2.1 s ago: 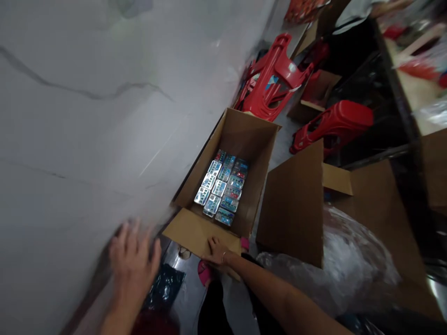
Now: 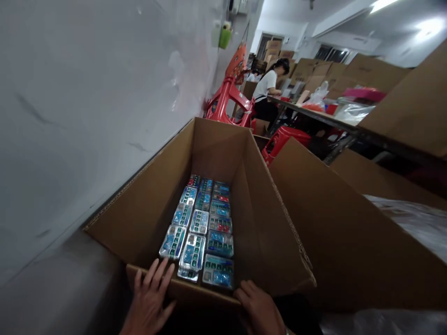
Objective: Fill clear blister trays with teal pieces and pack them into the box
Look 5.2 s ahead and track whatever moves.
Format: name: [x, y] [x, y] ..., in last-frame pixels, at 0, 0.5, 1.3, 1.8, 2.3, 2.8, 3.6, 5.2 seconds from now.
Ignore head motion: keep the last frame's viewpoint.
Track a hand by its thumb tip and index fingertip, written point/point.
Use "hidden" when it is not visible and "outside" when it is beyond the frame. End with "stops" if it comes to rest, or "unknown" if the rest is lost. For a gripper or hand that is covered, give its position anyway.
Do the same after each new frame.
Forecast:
large open cardboard box: [203, 219] [197, 217] [192, 224] [195, 239] [201, 236] [198, 230] [199, 227] [201, 217]
left hand: [168, 291]/[172, 267] [155, 286]/[166, 268] [163, 283]/[169, 268] [165, 291]/[172, 272] [166, 290]/[172, 269] [164, 288]/[170, 269] stops
right hand: [241, 311]/[235, 304] [214, 276]/[216, 286] [174, 251]/[172, 244] [176, 259]/[173, 244] [183, 262]/[183, 258] [193, 271]/[189, 252] [193, 262]/[195, 253] unknown

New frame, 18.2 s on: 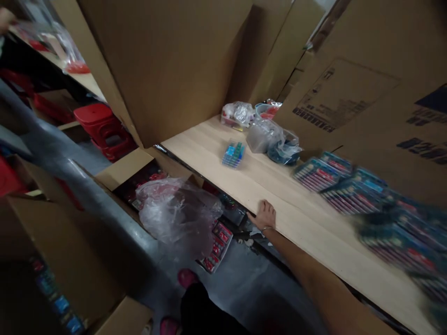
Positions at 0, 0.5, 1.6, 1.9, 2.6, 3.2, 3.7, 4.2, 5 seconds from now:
blister tray stack with blue packets: [234, 154] [234, 154] [267, 195] [276, 194] [253, 181] stops
blister tray stack with red packets: [314, 175] [314, 175] [314, 175] [314, 175] [314, 175] [310, 169] [299, 175] [296, 187] [302, 183]
right hand: [250, 211]/[261, 202] [251, 216]/[256, 200] [280, 202]/[289, 190] [295, 204]/[311, 191] [273, 183]/[277, 175] [329, 169]/[330, 165] [321, 171]/[320, 174] [317, 188]/[315, 190] [325, 188]/[327, 181]

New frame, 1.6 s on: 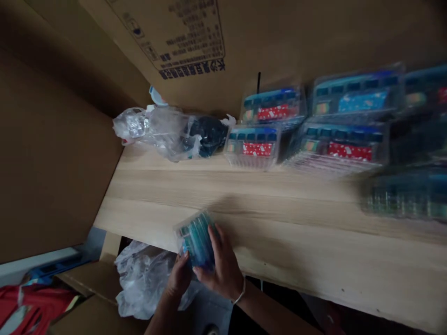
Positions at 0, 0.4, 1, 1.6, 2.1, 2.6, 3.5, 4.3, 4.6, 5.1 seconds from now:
blister tray stack with blue packets: [196, 241] [199, 242] [179, 225] stops
blister tray stack with red packets: [252, 147] [252, 147] [252, 147] [247, 147] [238, 163] [237, 191] [240, 187] [236, 189] [240, 190] [243, 190]
left hand: [190, 251]/[194, 246] [192, 254]/[197, 245] [178, 225]/[178, 221] [237, 153]/[223, 160] [227, 155]/[226, 158] [232, 179]/[230, 178] unknown
right hand: [195, 267]/[210, 227] [202, 277]/[220, 237] [194, 222]/[198, 201] [257, 146]/[261, 132] [245, 160]/[256, 155] [247, 199]/[255, 192] [253, 197]/[257, 178] [250, 204]/[240, 188] [245, 207]/[238, 191] [255, 195]/[254, 182]

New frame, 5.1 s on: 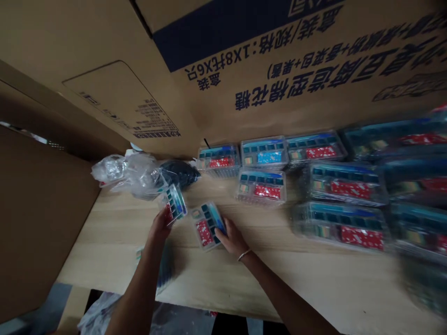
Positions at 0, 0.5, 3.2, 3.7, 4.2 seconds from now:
blister tray stack with red packets: [208, 226] [214, 249] [140, 271] stops
small bunch of blister trays with red packet: [175, 203] [183, 215] stops
blister tray stack with red packets: [261, 186] [261, 186] [250, 201] [240, 228] [244, 227]
left hand: [172, 204]/[172, 206] [185, 213]/[177, 209] [238, 198]/[235, 190] [233, 226]/[230, 223] [225, 239]/[223, 235]
right hand: [216, 230]/[217, 218] [223, 254]/[228, 236] [260, 201]/[252, 206] [247, 232]/[246, 223] [236, 252]/[245, 225]

